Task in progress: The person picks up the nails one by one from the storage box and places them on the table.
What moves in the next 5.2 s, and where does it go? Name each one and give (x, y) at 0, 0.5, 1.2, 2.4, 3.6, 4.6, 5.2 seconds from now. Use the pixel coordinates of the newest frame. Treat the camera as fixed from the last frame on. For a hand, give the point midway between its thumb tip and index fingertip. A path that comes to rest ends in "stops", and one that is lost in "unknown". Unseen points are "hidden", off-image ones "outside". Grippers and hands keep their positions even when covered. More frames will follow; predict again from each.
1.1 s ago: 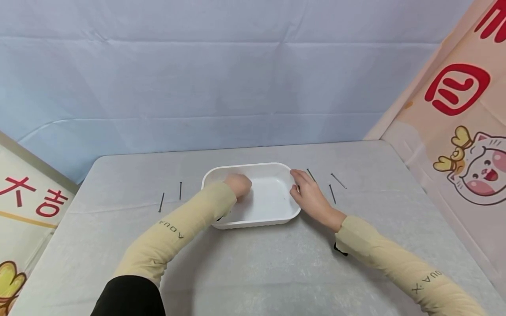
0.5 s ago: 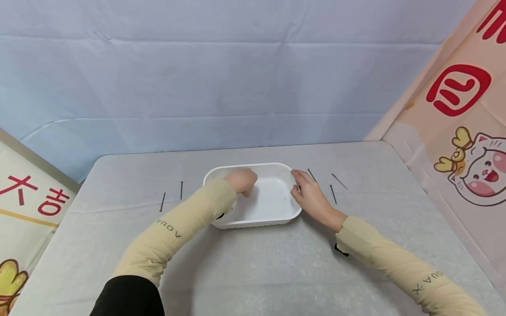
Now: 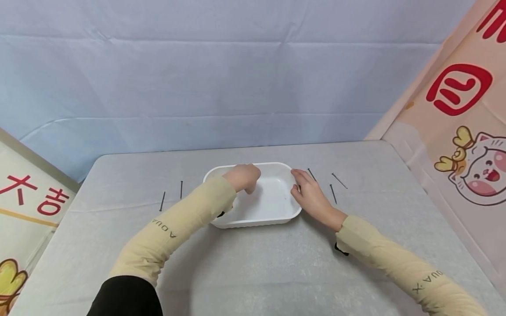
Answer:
dark metal nail: hidden hidden hidden (231, 163) (204, 164) (167, 181) (153, 204)
left hand: (253, 185) (258, 181) (257, 176) (234, 167) (208, 168) (175, 181) (161, 193)

